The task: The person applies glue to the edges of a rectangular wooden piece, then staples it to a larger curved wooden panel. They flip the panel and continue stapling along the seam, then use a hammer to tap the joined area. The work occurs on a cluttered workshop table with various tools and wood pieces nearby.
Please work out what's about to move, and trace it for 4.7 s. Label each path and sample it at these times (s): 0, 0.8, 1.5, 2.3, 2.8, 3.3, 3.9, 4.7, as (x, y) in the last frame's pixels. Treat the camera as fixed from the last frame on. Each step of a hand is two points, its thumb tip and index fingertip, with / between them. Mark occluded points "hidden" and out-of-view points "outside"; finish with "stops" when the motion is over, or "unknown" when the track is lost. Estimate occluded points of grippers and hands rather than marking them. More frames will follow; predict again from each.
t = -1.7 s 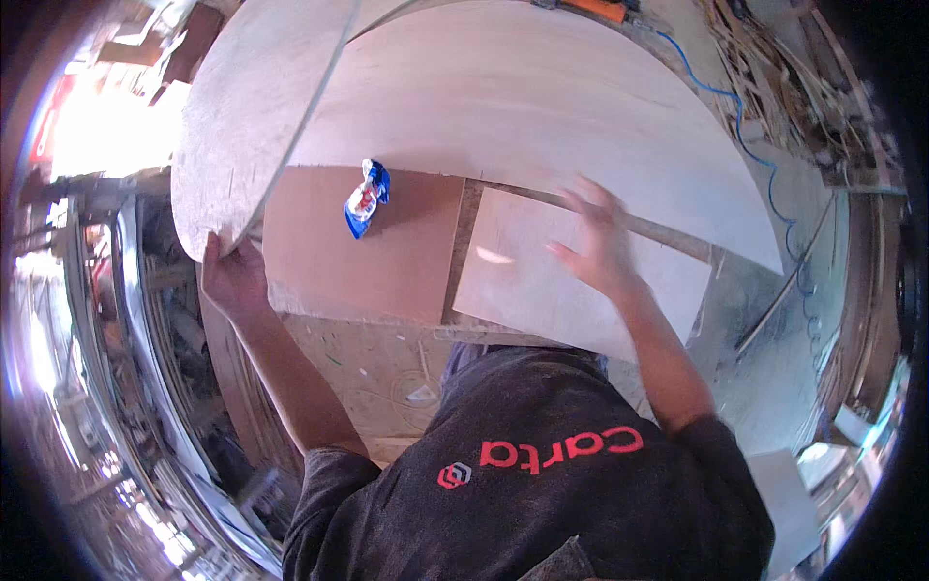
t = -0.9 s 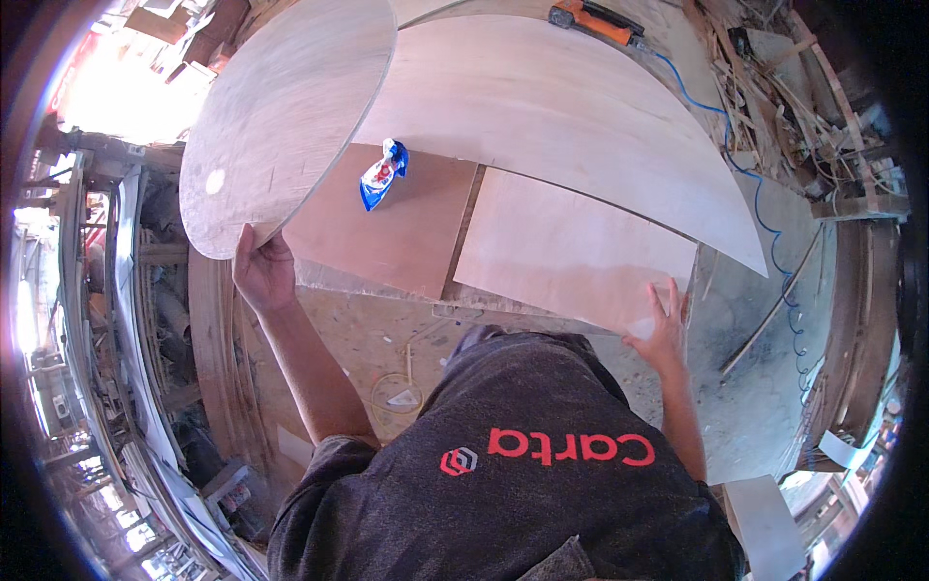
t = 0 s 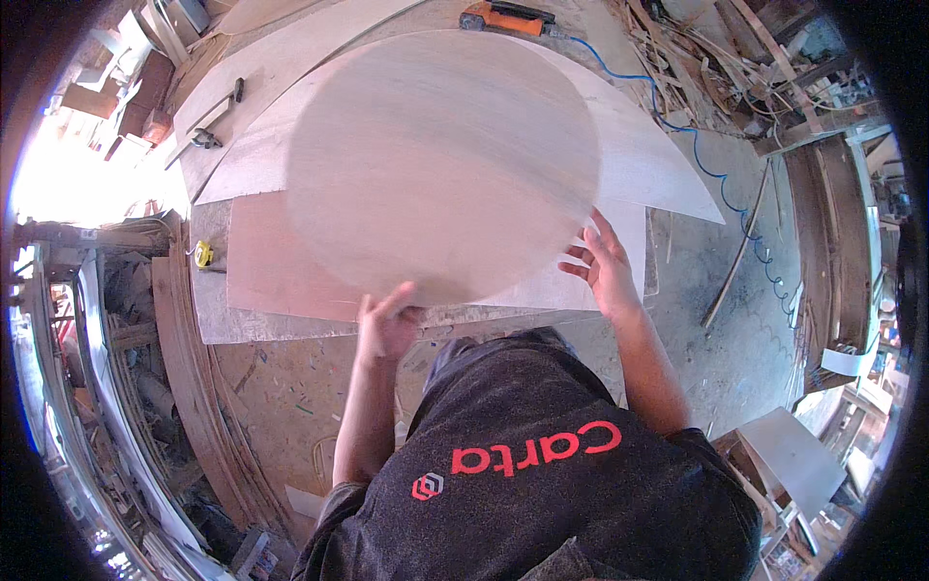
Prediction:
round plywood disc: (443, 167) (531, 168) (536, 170) (534, 165) (529, 164) (531, 159) (538, 158) (378, 105)
left hand: (402, 289)/(403, 275) (498, 251)/(505, 254) (464, 251)/(434, 238) (484, 270)/(438, 201) (475, 269)/(432, 201) (498, 262)/(440, 202) (501, 261)/(445, 200) (342, 330)/(339, 327)
right hand: (588, 231)/(591, 211) (610, 221)/(637, 212) (622, 219)/(644, 214) (610, 223)/(622, 215) (609, 221)/(617, 220) (619, 222)/(630, 216) (622, 212)/(633, 209) (515, 119)/(498, 108)

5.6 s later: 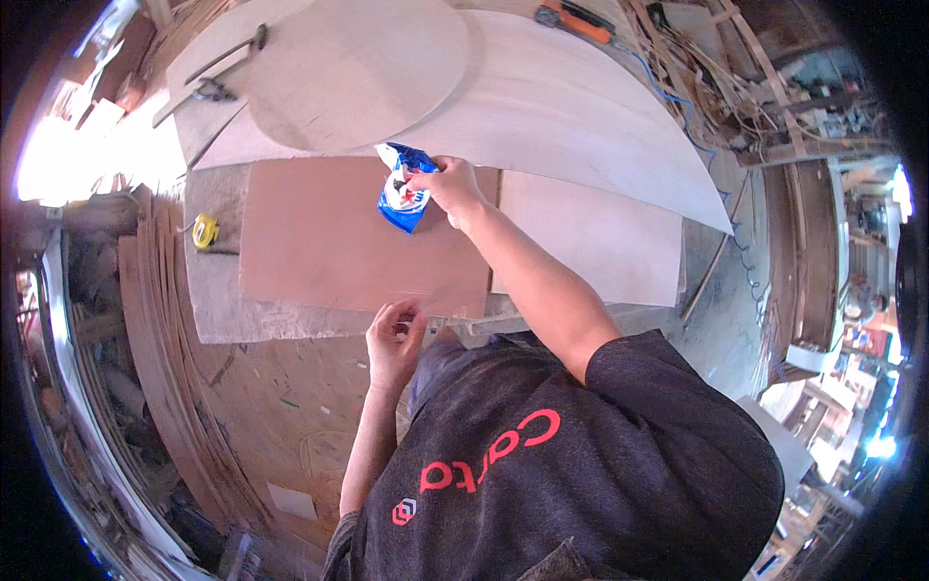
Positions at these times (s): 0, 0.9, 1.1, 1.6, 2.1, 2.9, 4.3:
pale rectangular plywood piece: (592, 240) (592, 240) (581, 254) (598, 224) (538, 180) (531, 172) (535, 183)
blue and white glue pouch: (405, 187) (673, 267) (677, 269) (707, 265) (630, 261) (643, 283) (613, 85)
left hand: (421, 316)/(416, 304) (497, 238)/(456, 220) (480, 234)/(446, 232) (419, 239)/(420, 230) (531, 282)/(526, 267) (585, 300)/(560, 246) (557, 323)/(538, 278)
right hand: (411, 187)/(415, 173) (659, 254)/(663, 248) (665, 256)/(667, 252) (708, 250)/(698, 245) (623, 236)/(612, 241) (616, 269)/(607, 250) (582, 47)/(567, 33)

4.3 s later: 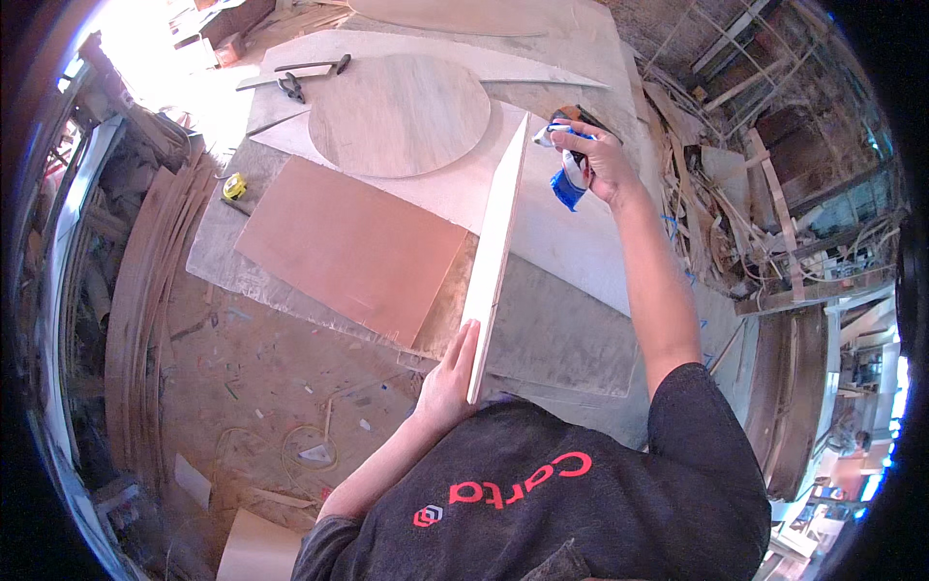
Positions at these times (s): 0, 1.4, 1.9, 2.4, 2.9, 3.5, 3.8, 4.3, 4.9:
pale rectangular plywood piece: (496, 247) (500, 249) (499, 254) (499, 254) (499, 254) (500, 245) (497, 252) (499, 259) (550, 256)
blue and white glue pouch: (569, 164) (567, 139) (563, 166) (555, 210) (543, 258) (520, 334) (505, 372) (568, 368) (593, 378)
left hand: (477, 374)/(470, 324) (475, 377)/(475, 323) (474, 375)/(473, 324) (471, 375)/(473, 324) (476, 377)/(475, 322) (484, 378)/(476, 319) (489, 379)/(476, 318) (489, 382)/(470, 321) (566, 357)/(545, 303)
right hand: (558, 135)/(555, 125) (545, 121)/(544, 107) (538, 150)/(537, 134) (530, 198)/(528, 182) (525, 250)/(521, 233) (511, 336)/(498, 317) (505, 375)/(490, 362) (549, 364)/(553, 343) (570, 377)/(579, 357)

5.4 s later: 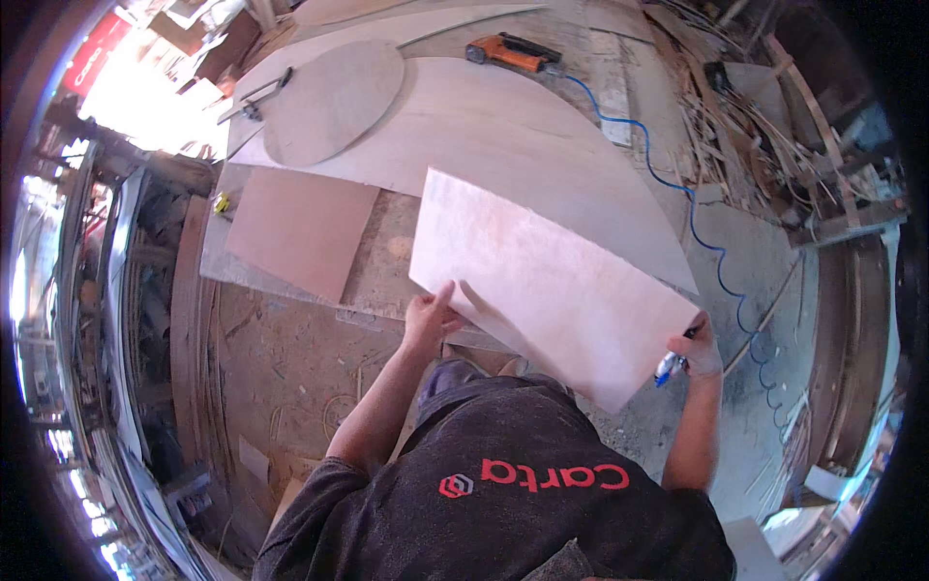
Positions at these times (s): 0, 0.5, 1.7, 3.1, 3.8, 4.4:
pale rectangular plywood piece: (549, 283) (495, 291) (479, 273) stops
blue and white glue pouch: (672, 363) (626, 342) (603, 337) (602, 331) (560, 267) (288, 211)
left hand: (450, 284)/(452, 296) (409, 312)/(413, 321) (447, 340)/(458, 276) (453, 341)/(466, 281) (450, 345)/(467, 282) (480, 311)/(474, 252)
right hand: (669, 342)/(669, 322) (613, 305)/(615, 310) (598, 301)/(604, 303) (602, 301)/(610, 302) (578, 239)/(575, 240) (388, 167)/(394, 163)

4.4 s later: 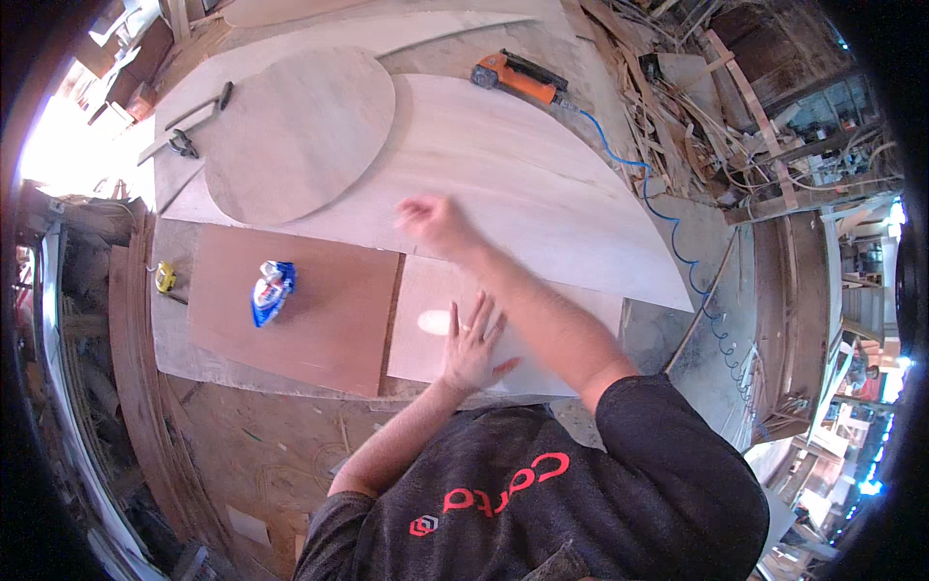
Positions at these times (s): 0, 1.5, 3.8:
orange pneumatic staple gun: (520, 78) (683, 257) (643, 294)
left hand: (516, 365)/(503, 309) (522, 318)/(504, 257) (527, 317)/(505, 257)
right hand: (398, 223)/(399, 215) (673, 270)/(676, 253) (643, 314)/(644, 295)

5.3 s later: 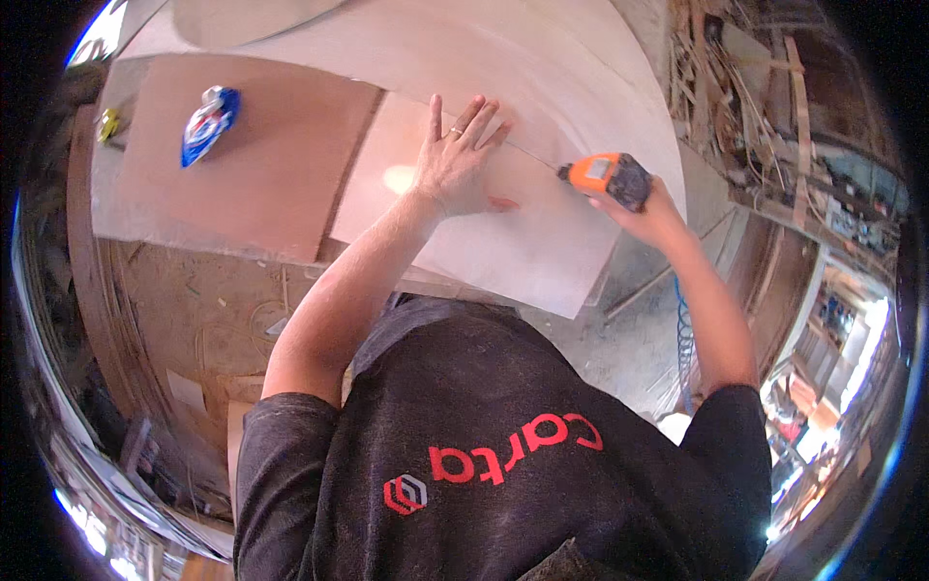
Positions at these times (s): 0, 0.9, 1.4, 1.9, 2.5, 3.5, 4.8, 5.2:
orange pneumatic staple gun: (610, 180) (492, 95) (486, 89) (571, 136) (560, 135) (647, 203) (522, 111) (517, 108)
left hand: (506, 205)/(503, 119) (406, 276)/(405, 170) (407, 273)/(405, 171) (406, 271)/(402, 169) stops
right hand: (597, 202)/(607, 185) (477, 120)/(487, 98) (478, 115)/(485, 88) (554, 155)/(560, 131) (545, 160)/(553, 137) (629, 217)/(641, 189) (511, 140)/(517, 104) (507, 132)/(513, 98)

